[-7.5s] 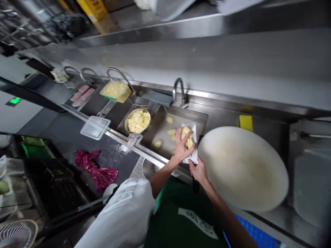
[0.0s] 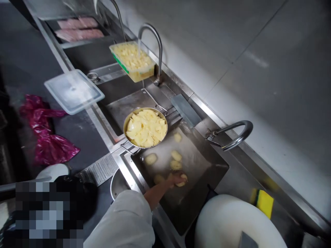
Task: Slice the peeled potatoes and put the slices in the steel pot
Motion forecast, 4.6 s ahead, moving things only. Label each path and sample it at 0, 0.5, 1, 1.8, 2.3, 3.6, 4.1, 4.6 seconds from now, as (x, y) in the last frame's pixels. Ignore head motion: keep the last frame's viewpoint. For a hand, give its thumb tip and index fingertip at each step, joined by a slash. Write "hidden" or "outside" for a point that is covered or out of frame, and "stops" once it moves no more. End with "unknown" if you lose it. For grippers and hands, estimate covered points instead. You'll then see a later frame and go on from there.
peeled potato: hidden (188, 183) outside outside outside outside outside outside

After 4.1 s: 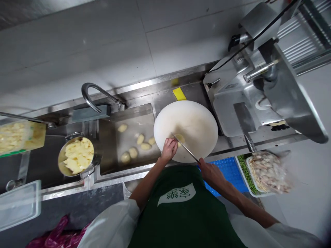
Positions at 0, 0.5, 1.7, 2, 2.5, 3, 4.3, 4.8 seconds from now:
steel cleaver with black handle: (187, 149) (172, 134) (186, 138) (186, 138) (184, 136) (185, 137) (190, 138) (184, 140)
left hand: (177, 144)/(179, 142) (172, 141)/(175, 138) (181, 138)/(184, 139) (180, 139)/(184, 138) (180, 139)/(183, 140) (180, 139)/(183, 139) (181, 138)/(180, 135) (176, 139)/(174, 141)
right hand: (199, 166)/(200, 167) (184, 148)/(183, 149) (200, 155)/(200, 153) (200, 154)/(200, 154) (197, 153)/(198, 153) (196, 152)/(198, 153) (200, 150)/(201, 151) (195, 154)/(196, 155)

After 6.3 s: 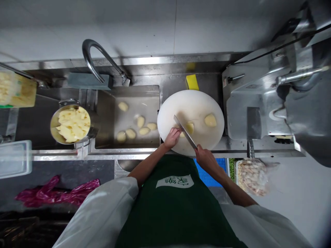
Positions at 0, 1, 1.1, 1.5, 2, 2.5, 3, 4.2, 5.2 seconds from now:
steel cleaver with black handle: (186, 132) (184, 133) (184, 133) (185, 135) (183, 136) (184, 137) (184, 139) (179, 140) (195, 138)
peeled potato: (182, 132) (182, 129) (182, 129) (182, 130) (182, 129) (182, 129) (182, 129) (199, 125) (199, 125)
peeled potato half: (210, 121) (210, 121) (210, 121) (210, 121) (210, 121) (210, 121) (210, 121) (212, 122) (184, 131)
left hand: (180, 134)/(184, 131) (179, 135)/(182, 132) (179, 135)/(182, 132) (178, 135)/(182, 133) (178, 135)/(181, 133) (176, 135)/(179, 133) (177, 135)/(179, 133) (213, 128)/(218, 122) (184, 137)/(186, 131)
right hand: (194, 148)/(195, 149) (194, 150)/(194, 151) (194, 150)/(194, 151) (193, 151)/(195, 152) (194, 152)/(195, 154) (192, 152)/(193, 153) (194, 154)/(195, 155) (191, 155)/(191, 155) (203, 153)/(203, 154)

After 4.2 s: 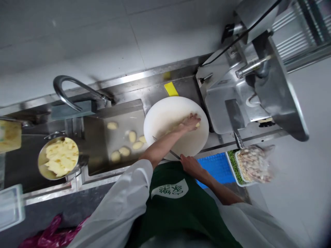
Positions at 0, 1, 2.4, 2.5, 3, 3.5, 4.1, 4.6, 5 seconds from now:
steel cleaver with black handle: (168, 149) (183, 142) (173, 138) (173, 138) (179, 131) (175, 137) (171, 140) stops
peeled potato half: (196, 123) (170, 140) (172, 139) (171, 140) (175, 138) (165, 144) stops
left hand: (198, 129)/(200, 122) (171, 145)/(171, 138) (170, 139)/(172, 138) (170, 139)/(172, 139) (177, 141)/(178, 135) (168, 147)/(165, 140) (169, 144)/(171, 146) (167, 145)/(171, 146) (166, 146)/(170, 146)
right hand: (182, 161)/(183, 161) (192, 156)/(193, 157) (187, 157)/(183, 155) (186, 156)/(182, 154) (186, 145)/(187, 145) (184, 152)/(185, 152) (183, 156)/(184, 155) stops

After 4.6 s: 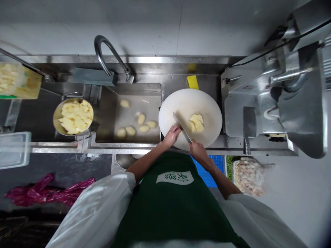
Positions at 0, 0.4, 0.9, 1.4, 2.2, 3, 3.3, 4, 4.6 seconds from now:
steel cleaver with black handle: (183, 128) (183, 129) (181, 130) (179, 129) (178, 131) (178, 135) (178, 137) (181, 134) (173, 138)
left hand: (180, 132)/(182, 134) (178, 133)/(182, 134) (177, 134)/(182, 134) (177, 135)/(180, 133) (175, 137)/(179, 134) (174, 137)/(177, 135) (174, 137)/(177, 135) (167, 127)/(169, 125) (180, 124)/(184, 119)
right hand: (191, 145)/(191, 145) (190, 145)/(191, 146) (189, 146)/(190, 147) (188, 146)/(189, 147) (186, 147)/(188, 149) (188, 152)/(189, 153) (188, 153)/(189, 154) (191, 152)/(192, 153) (186, 154)/(186, 154)

